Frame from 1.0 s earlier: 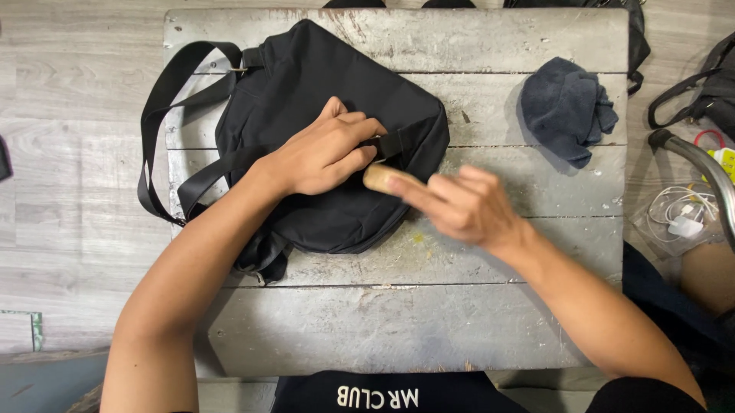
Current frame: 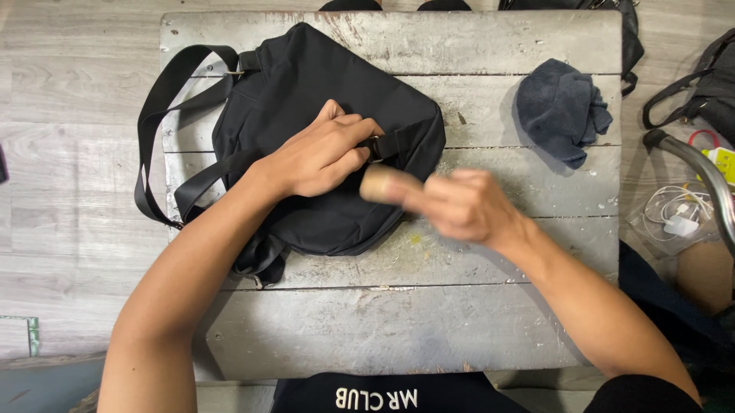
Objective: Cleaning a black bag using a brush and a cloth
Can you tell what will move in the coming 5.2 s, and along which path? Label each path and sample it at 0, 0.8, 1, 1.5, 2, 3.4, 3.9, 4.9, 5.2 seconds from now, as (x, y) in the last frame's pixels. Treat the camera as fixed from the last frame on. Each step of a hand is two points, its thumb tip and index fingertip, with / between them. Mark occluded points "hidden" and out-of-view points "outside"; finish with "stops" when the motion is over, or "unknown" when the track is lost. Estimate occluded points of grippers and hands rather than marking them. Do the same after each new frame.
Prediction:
wooden bristle brush: (411, 195) (471, 156) (458, 166) (412, 180) (409, 176) (510, 110) (479, 131) stops
dark blue cloth: (562, 111) (562, 111) (562, 111) (562, 111) (562, 111) (562, 111) (550, 96) (385, 166) (379, 176)
left hand: (368, 152)/(366, 158) (380, 138)/(373, 148) (377, 136)/(372, 149) (369, 141)/(363, 156) (366, 146)/(364, 157) (361, 139)/(363, 149) (364, 138)/(375, 146) (366, 137)/(363, 151) (367, 138)/(365, 149)
right hand: (419, 202)/(403, 200) (473, 164)/(452, 140) (461, 171)/(439, 151) (419, 185)/(392, 161) (405, 181)/(381, 147) (510, 118)/(503, 93) (518, 99)/(566, 50) (377, 178)/(373, 171) (370, 186)/(367, 179)

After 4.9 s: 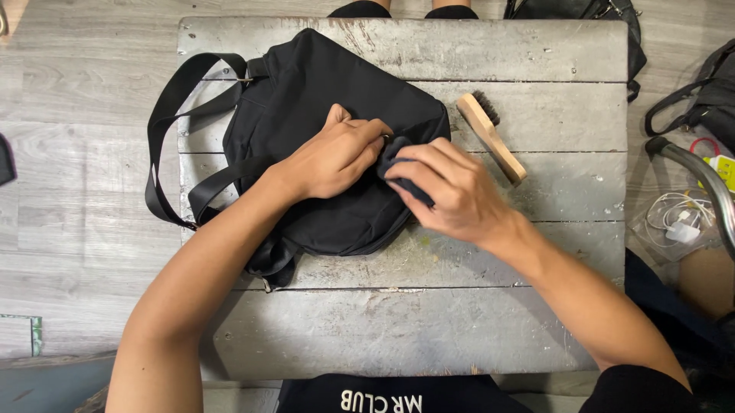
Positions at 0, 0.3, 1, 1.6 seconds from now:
dark blue cloth: (408, 170) (403, 179) (425, 182) (439, 129)
right hand: (393, 182)/(389, 175) (386, 189)/(384, 182) (405, 194)/(404, 187) (421, 132)/(421, 125)

